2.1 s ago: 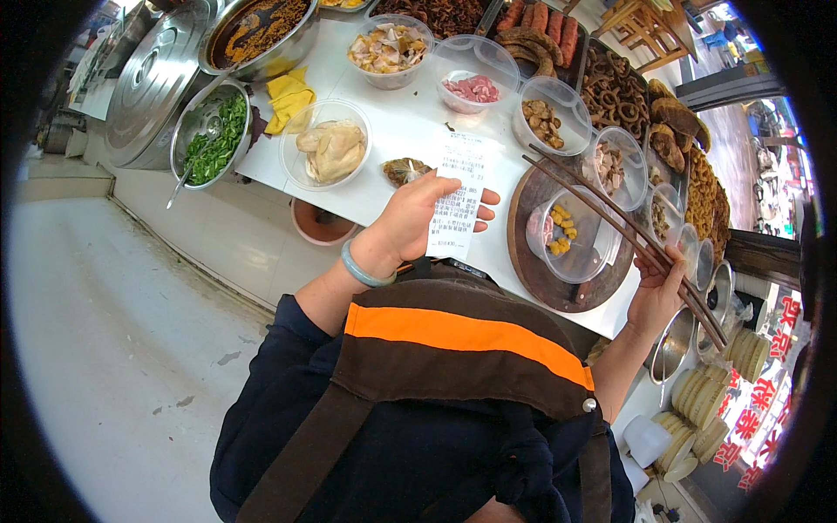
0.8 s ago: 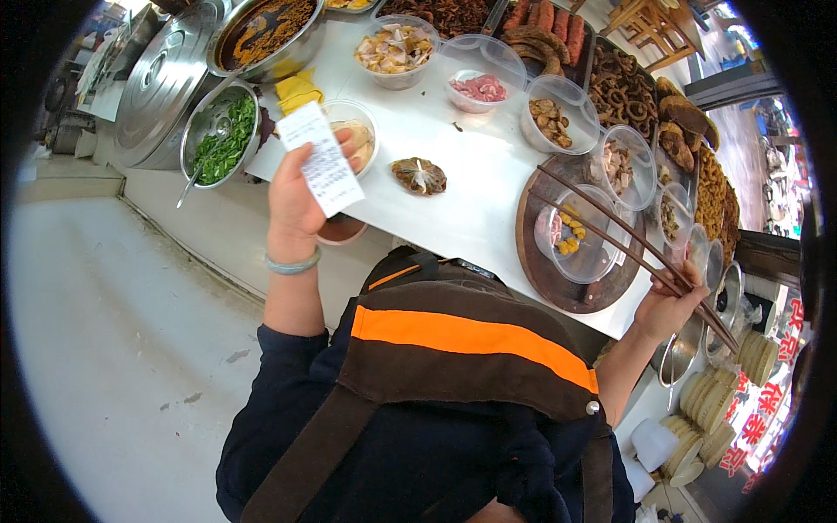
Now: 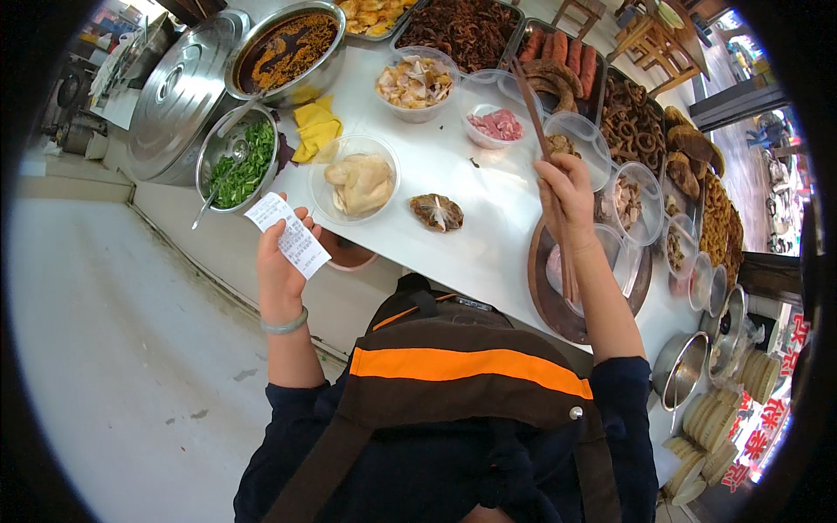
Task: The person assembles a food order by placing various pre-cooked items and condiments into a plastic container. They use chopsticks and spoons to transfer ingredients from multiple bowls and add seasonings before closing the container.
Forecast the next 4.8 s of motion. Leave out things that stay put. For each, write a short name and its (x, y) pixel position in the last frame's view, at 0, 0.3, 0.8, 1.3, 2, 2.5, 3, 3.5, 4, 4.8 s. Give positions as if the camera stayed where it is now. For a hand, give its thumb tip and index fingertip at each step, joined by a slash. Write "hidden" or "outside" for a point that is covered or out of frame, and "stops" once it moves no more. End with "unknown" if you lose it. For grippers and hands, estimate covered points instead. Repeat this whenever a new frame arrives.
white paper order receipt: (288, 235) (287, 231) (308, 200) (321, 194) (301, 219) (318, 206) (390, 208) (381, 255) (418, 272) (600, 376)
pair of long wooden chopsticks: (549, 170) (508, 128) (496, 125) (501, 126) (427, 99) (430, 121) (426, 108) stops
clear plastic container with meat and yellow pieces: (591, 265) (591, 265) (591, 265) (591, 265) (591, 265) (591, 265) (591, 265) (526, 271) (495, 251) (495, 251)
left hand: (281, 222)/(285, 197) (281, 220)/(285, 196) (303, 188)/(313, 168) (315, 183)/(328, 163) (300, 211)/(308, 187) (315, 195)/(329, 172) (396, 204)/(412, 176) (387, 248)/(398, 218) (427, 270)/(437, 237) (601, 383)/(605, 373)
right hand: (542, 179)/(538, 163) (499, 136)/(500, 131) (483, 157)/(481, 129) (489, 155)/(487, 133) (429, 125)/(413, 104) (443, 137)/(433, 110) (581, 313)/(608, 311) (551, 301)/(553, 276) (535, 296)/(532, 288) (619, 375)/(601, 378)

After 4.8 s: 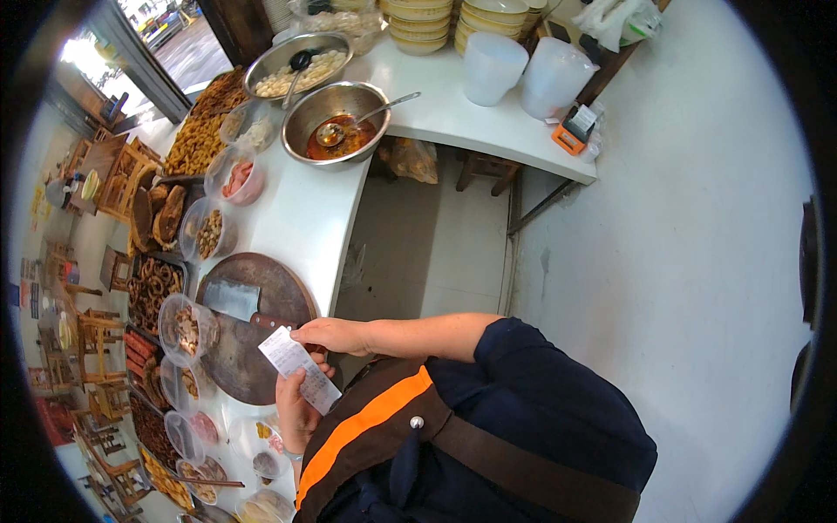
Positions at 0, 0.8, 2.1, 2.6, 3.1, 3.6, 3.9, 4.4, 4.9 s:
white paper order receipt: (299, 370) (294, 442) (287, 454) (276, 494) (300, 493) (300, 496) (306, 490) (337, 505) outside
clear plastic container with meat and yellow pieces: (271, 433) (271, 433) (271, 433) (271, 433) (272, 427) (276, 429) (275, 429) (320, 471) outside
left hand: (302, 371)/(304, 347) (297, 449)/(298, 426) (286, 460)/(292, 441) (284, 491)/(274, 477) (301, 487)/(295, 478) (303, 496)/(287, 481) (307, 489)/(291, 476) (341, 488)/(337, 494) outside
right hand: (295, 336)/(304, 360) (272, 418)/(278, 428) (259, 424)/(259, 437) (270, 437)/(257, 429) (282, 399)/(279, 392) (277, 398)/(283, 393) (277, 400)/(285, 397) (314, 449)/(321, 443) (261, 452)/(264, 448)

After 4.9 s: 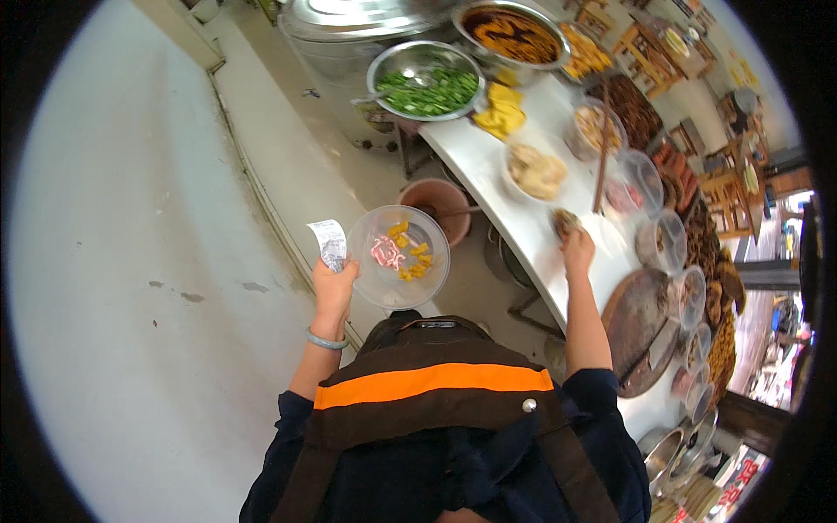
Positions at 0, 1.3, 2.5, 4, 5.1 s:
white paper order receipt: (330, 245) (217, 54) (325, 23) (332, 54) (262, 17)
clear plastic container with meat and yellow pieces: (398, 256) (264, 60) (336, 64) (342, 87) (302, 36)
small tied plastic bag of brown food: (565, 224) outside stops
long perforated metal ladle: (386, 93) (386, 93) (408, 67) (369, 52) (384, 66)
scoop of chopped green chives: hidden hidden hidden (400, 52) (300, 23)
left hand: (355, 262)/(347, 251) (231, 60)/(227, 57) (317, 39)/(323, 32) (324, 66)/(333, 64) (271, 25)/(270, 21)
right hand: (572, 229)/(566, 229) outside (408, 86)/(414, 86) (361, 98)/(367, 91) (422, 90)/(422, 98)

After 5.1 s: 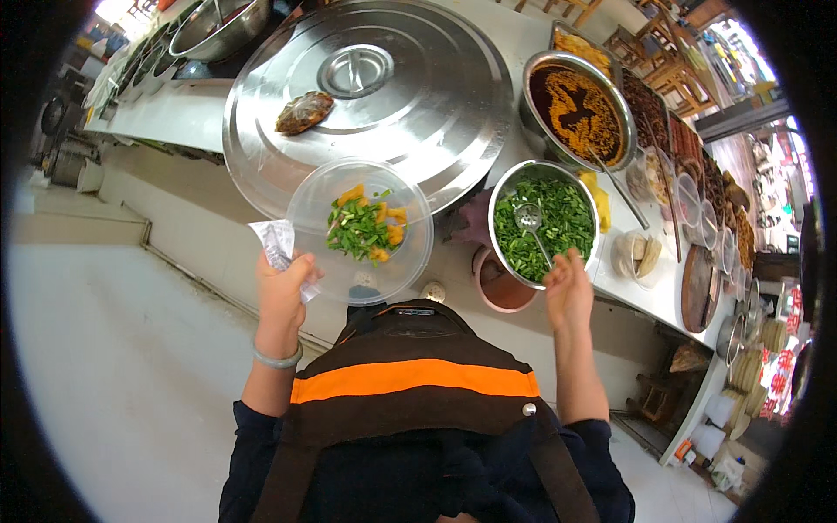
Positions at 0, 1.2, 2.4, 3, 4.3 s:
white paper order receipt: (279, 247) (190, 253) (146, 173) (146, 193) (129, 167)
clear plastic container with meat and yellow pieces: (360, 231) (247, 223) (167, 151) (166, 177) (151, 140)
small tied plastic bag of brown food: (303, 112) (303, 112) (206, 120) (172, 116) (221, 156)
scoop of chopped green chives: (358, 228) (243, 221) (166, 157) (164, 181) (151, 145)
left hand: (312, 256)/(298, 245) (213, 257)/(203, 250) (155, 170)/(153, 169) (153, 193)/(153, 191) (139, 162)/(136, 162)
right hand: (578, 258)/(568, 255) (343, 141)/(357, 101) (213, 100)/(210, 112) (178, 97)/(176, 106) (204, 127)/(207, 128)

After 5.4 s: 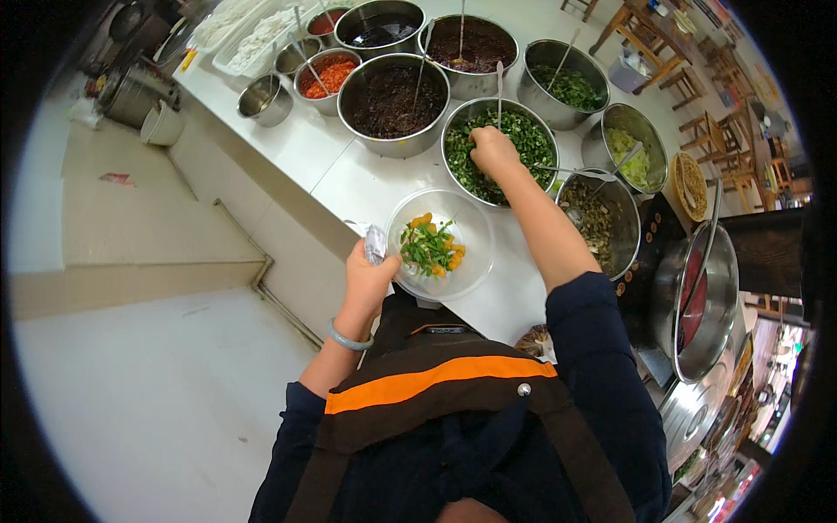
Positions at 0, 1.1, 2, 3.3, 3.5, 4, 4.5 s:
white paper order receipt: (373, 242) (427, 229) (454, 235) (412, 131) (405, 127) (388, 116) (382, 110)
clear plastic container with meat and yellow pieces: (439, 245) (483, 269) (504, 273) (472, 171) (462, 166) (466, 148) (465, 134)
handful of pale shredded lettuce: hidden hidden hidden (508, 148) (445, 183) (464, 164) (467, 146)
scoop of chopped green chives: (426, 247) (472, 261) (493, 265) (448, 166) (437, 161) (452, 139) (453, 126)
left hand: (398, 259)/(389, 246) (440, 257)/(439, 241) (466, 261)/(466, 246) (426, 161)/(430, 142) (420, 155)/(422, 138) (409, 143)/(403, 131) (409, 136)/(397, 125)
right hand: (478, 151)/(475, 140) (597, 229)/(600, 220) (620, 199)/(623, 191) (540, 153)/(528, 123) (506, 154)/(495, 136) (667, 144)/(670, 148) (577, 96)/(574, 83)

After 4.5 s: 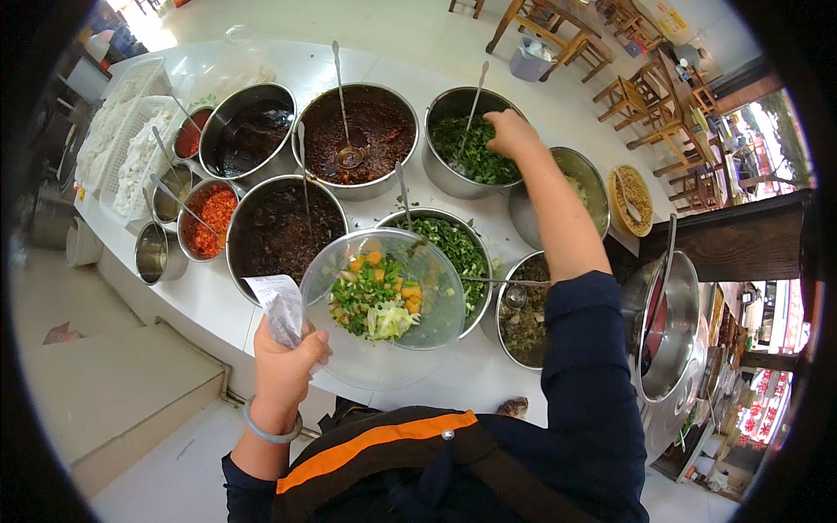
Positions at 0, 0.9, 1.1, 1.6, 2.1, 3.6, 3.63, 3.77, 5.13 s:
white paper order receipt: (281, 309) (285, 320) (291, 302) (283, 309) (226, 354) (148, 354) (148, 354) (147, 352) (148, 346)
clear plastic container with meat and yellow pieces: (382, 303) (384, 316) (390, 302) (371, 303) (295, 353) (177, 339) (177, 339) (175, 337) (175, 331)
long-handled metal condiment spoon: (166, 157) (166, 157) (166, 157) (166, 157) (166, 157) (194, 160) (192, 159) (187, 153) (166, 186)
handful of pale shredded lettuce: (388, 319) (388, 335) (395, 323) (357, 339) hidden hidden hidden hidden hidden
handful of chopped cilantro: hidden (497, 138) (511, 125) (371, 315) (285, 355) (175, 337) (175, 337) (173, 335) (173, 331)
scoop of chopped green chives: (365, 297) (361, 310) (370, 301) (341, 316) hidden hidden hidden hidden hidden
left hand: (322, 335)/(305, 320) (327, 345)/(310, 324) (331, 327)/(316, 308) (324, 329)/(308, 312) (255, 371)/(247, 350) (161, 362)/(158, 353) (162, 361)/(159, 352) (161, 361)/(157, 351) (161, 354)/(157, 343)
right hand: (496, 142)/(490, 124) (507, 145)/(503, 142) (517, 129)/(512, 121) (411, 314)/(378, 301) (312, 381)/(282, 372) (182, 139)/(196, 134) (181, 139)/(195, 132) (178, 135)/(193, 127) (169, 170)/(176, 165)

